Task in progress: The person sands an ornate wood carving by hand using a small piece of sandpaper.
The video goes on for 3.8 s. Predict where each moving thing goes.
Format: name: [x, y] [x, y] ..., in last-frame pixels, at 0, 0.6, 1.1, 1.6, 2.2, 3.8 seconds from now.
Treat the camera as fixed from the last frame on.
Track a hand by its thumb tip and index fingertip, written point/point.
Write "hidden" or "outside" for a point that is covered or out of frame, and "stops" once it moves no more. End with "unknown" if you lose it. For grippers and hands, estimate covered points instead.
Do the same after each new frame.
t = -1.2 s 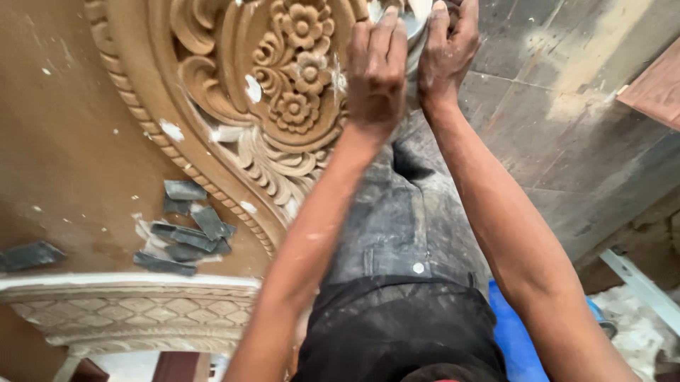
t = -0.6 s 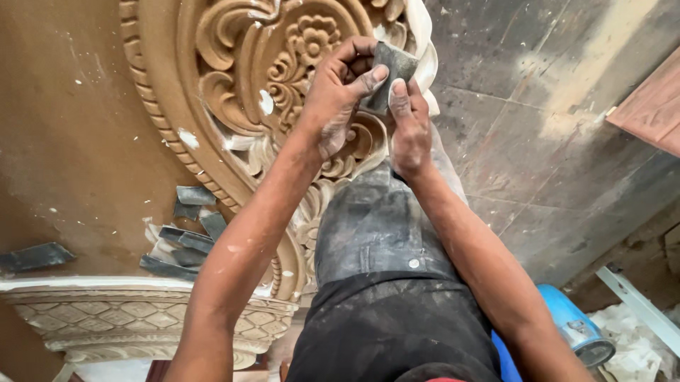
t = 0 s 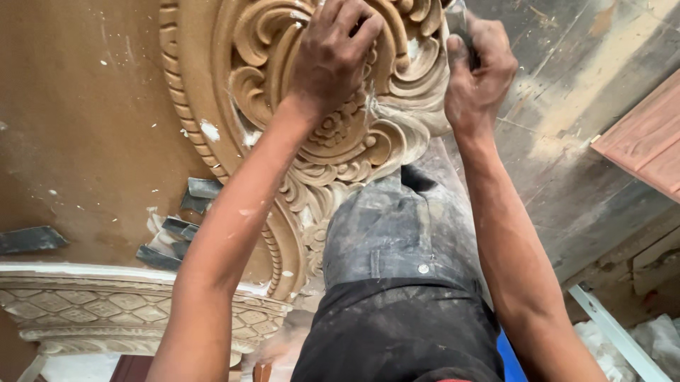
small folded dark gray sandpaper: [459, 29] [444, 26] [459, 11] [459, 9] [440, 27] [427, 16]
left hand: [366, 37]/[377, 20] [365, 39]/[380, 15] [363, 37]/[378, 10] [360, 40]/[379, 9] [363, 40]/[381, 7] [365, 18]/outside
right hand: [448, 34]/[454, 26] [437, 15]/[446, 12] outside outside [424, 15]/[426, 22] outside/[423, 9]

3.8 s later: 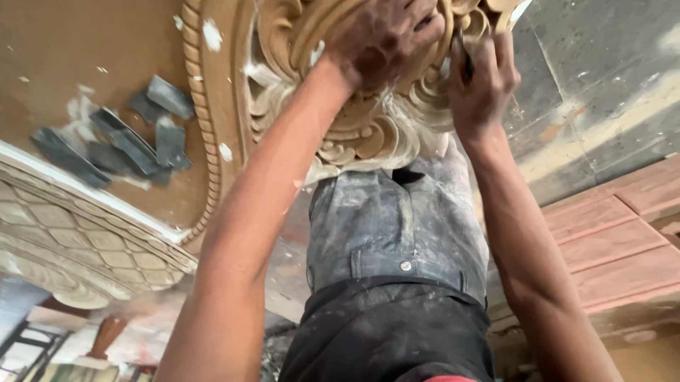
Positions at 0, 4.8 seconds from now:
small folded dark gray sandpaper: [465, 57] [498, 15]
right hand: [458, 36]/[465, 50] [493, 25]/[486, 29]

